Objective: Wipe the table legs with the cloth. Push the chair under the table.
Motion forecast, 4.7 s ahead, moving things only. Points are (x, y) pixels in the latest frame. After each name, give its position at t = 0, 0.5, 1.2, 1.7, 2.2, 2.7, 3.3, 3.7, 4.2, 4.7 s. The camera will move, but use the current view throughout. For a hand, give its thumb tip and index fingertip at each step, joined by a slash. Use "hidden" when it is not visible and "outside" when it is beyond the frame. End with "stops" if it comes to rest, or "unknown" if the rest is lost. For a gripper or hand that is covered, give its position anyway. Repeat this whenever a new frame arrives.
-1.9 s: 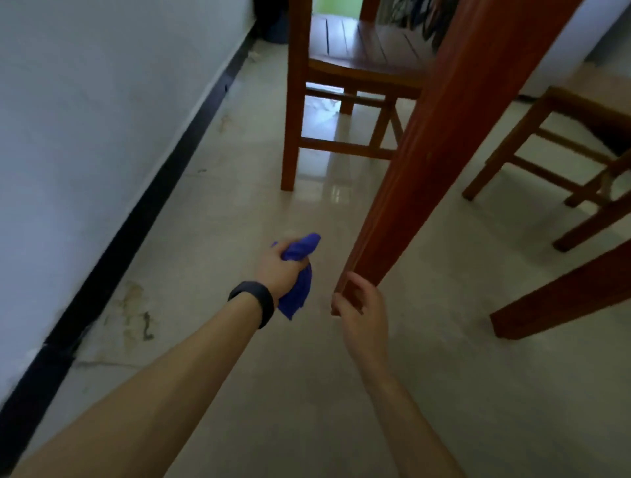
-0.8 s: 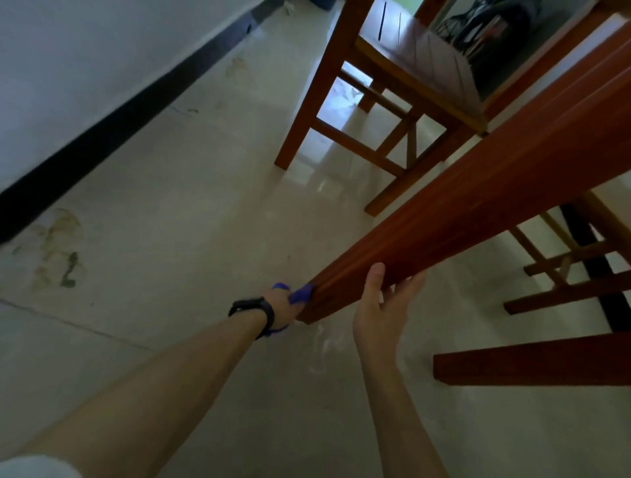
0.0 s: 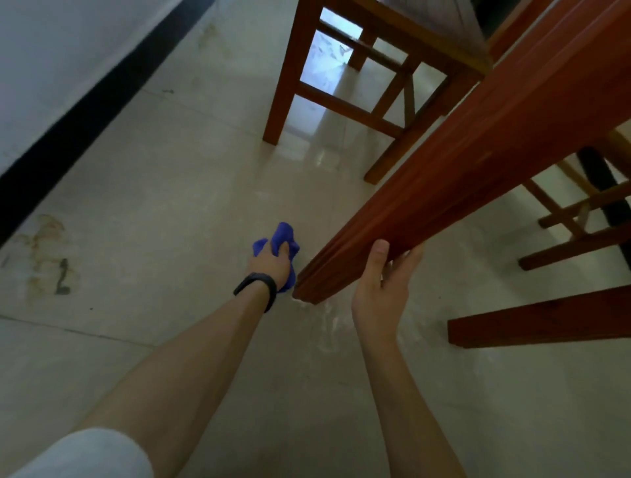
blue cloth: (282, 251) (272, 306) outside hidden hidden outside hidden hidden hidden hidden
wooden slat-back chair: (399, 41) (399, 41) (399, 41) (399, 41) (399, 41) (399, 41) (399, 41) (399, 41) (399, 41) outside
left hand: (287, 243)/(288, 257) (296, 296)/(278, 317) outside unknown
right hand: (382, 242)/(418, 223) (350, 284)/(381, 262) outside unknown

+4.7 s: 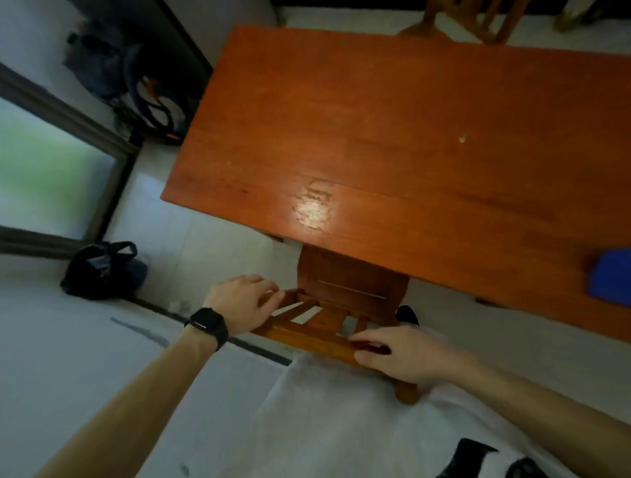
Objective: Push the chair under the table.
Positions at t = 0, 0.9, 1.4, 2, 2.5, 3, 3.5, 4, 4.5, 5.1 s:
wooden slat-back chair: (340, 306) (315, 307) (315, 281) (311, 265) (309, 267) (374, 110) stops
left hand: (284, 292)/(277, 292) (256, 339)/(264, 315) (259, 286)/(270, 262) (268, 258)/(273, 238) (261, 258)/(268, 241) (67, 199)/(68, 185) (14, 98)/(21, 86) outside outside outside
right hand: (355, 351)/(345, 333) (321, 351)/(358, 343) (317, 291)/(356, 291) (322, 264)/(356, 269) (303, 277)/(326, 262) (118, 191)/(122, 178) (40, 65)/(59, 57) outside outside outside

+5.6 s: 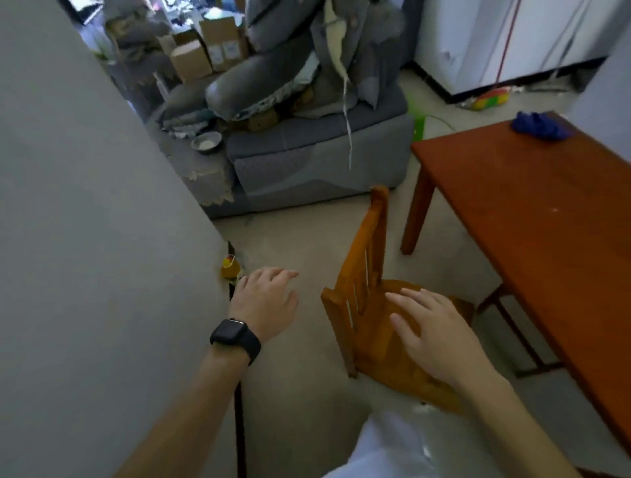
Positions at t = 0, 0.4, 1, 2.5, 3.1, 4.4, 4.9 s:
wooden slat-back chair: (380, 310) (380, 310) (388, 307) (459, 315) (487, 310) (464, 264) (464, 264)
left hand: (295, 286)/(296, 266) (326, 218)/(338, 206) (352, 215)/(377, 208) (453, 245)/(470, 246) (501, 234)/(509, 238) (419, 99)/(430, 98) (478, 69)/(489, 72)
right hand: (392, 315)/(388, 290) (341, 273)/(354, 262) (329, 253)/(350, 271) (473, 287)/(497, 325) (528, 283)/(556, 322) (426, 109)/(440, 108) (482, 86)/(494, 88)

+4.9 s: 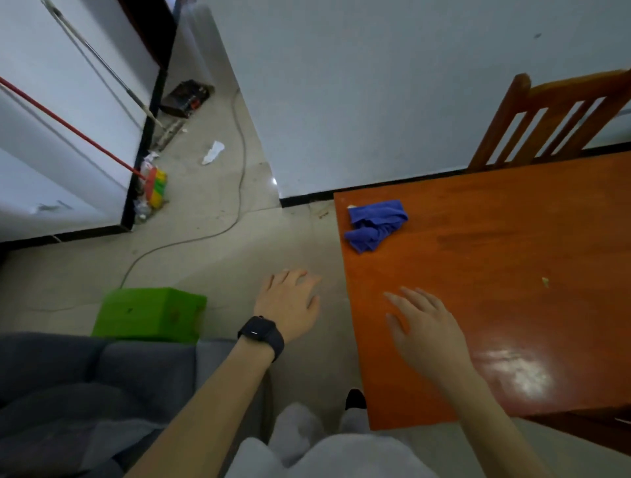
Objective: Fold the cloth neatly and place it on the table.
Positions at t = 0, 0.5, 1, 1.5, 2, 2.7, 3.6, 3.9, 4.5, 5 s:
blue cloth: (375, 224) (375, 224) (377, 216) (349, 206) (305, 125) outside (393, 93) (382, 144) (399, 218) (381, 244)
left hand: (316, 292)/(320, 271) (322, 233)/(330, 225) (353, 217)/(366, 201) (331, 183)/(348, 182) (306, 99)/(315, 103) outside (364, 28)/(371, 33) (402, 56)/(405, 62) (437, 151)/(427, 163) (374, 204)/(379, 204)
right hand: (389, 314)/(387, 290) (359, 252)/(368, 239) (358, 216)/(377, 199) (342, 195)/(355, 192) (315, 103)/(309, 112) outside (409, 104)/(415, 97) (424, 165)/(423, 163) (471, 240)/(455, 248) (371, 277)/(376, 289)

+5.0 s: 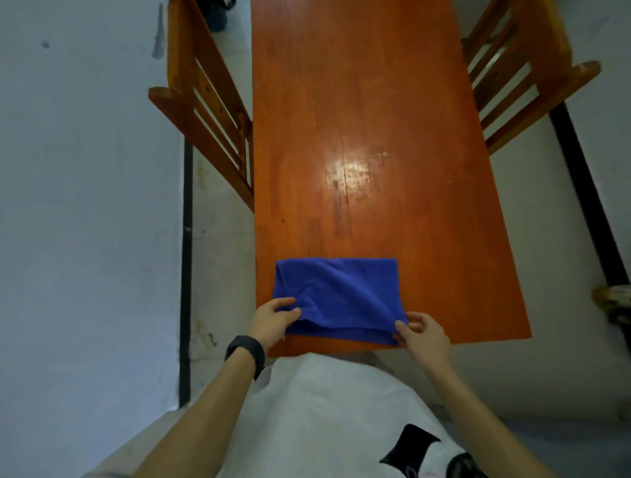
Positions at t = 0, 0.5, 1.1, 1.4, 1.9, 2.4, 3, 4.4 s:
blue cloth: (341, 300) (337, 306) (335, 308) (336, 304) (331, 295) (325, 292) (318, 330) (322, 285)
left hand: (301, 308)/(297, 298) (275, 313)/(276, 305) (274, 317)/(271, 318) (274, 309)/(269, 309) (230, 281)/(249, 278) (246, 277)/(239, 275) (233, 303)/(239, 300) (372, 330)/(372, 322)
right hand: (396, 322)/(405, 316) (394, 336)/(400, 336) (382, 350)/(381, 360) (400, 322)/(394, 333) (422, 277)/(431, 284) (389, 281)/(397, 282) (396, 309)/(392, 320) (383, 268)/(388, 264)

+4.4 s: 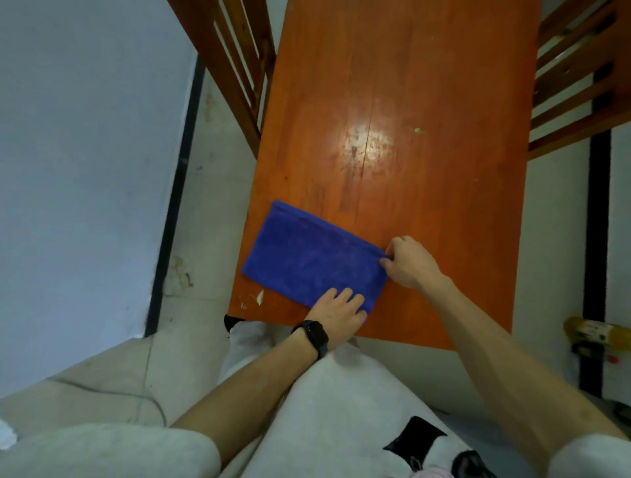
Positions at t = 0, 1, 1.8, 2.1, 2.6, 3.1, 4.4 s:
blue cloth: (314, 258) (283, 253) (299, 245) (295, 249) (280, 289) (282, 308) (293, 297)
left hand: (355, 317)/(356, 308) (246, 273)/(242, 279) (279, 255)/(285, 223) (262, 261)/(251, 246) (251, 302)/(239, 297) (254, 330)/(257, 318) (281, 302)/(289, 268)
right hand: (383, 256)/(389, 253) (290, 200)/(294, 206) (304, 255)/(332, 235) (298, 280)/(317, 289) (299, 316)/(311, 320) (295, 336)/(297, 333) (296, 304)/(326, 284)

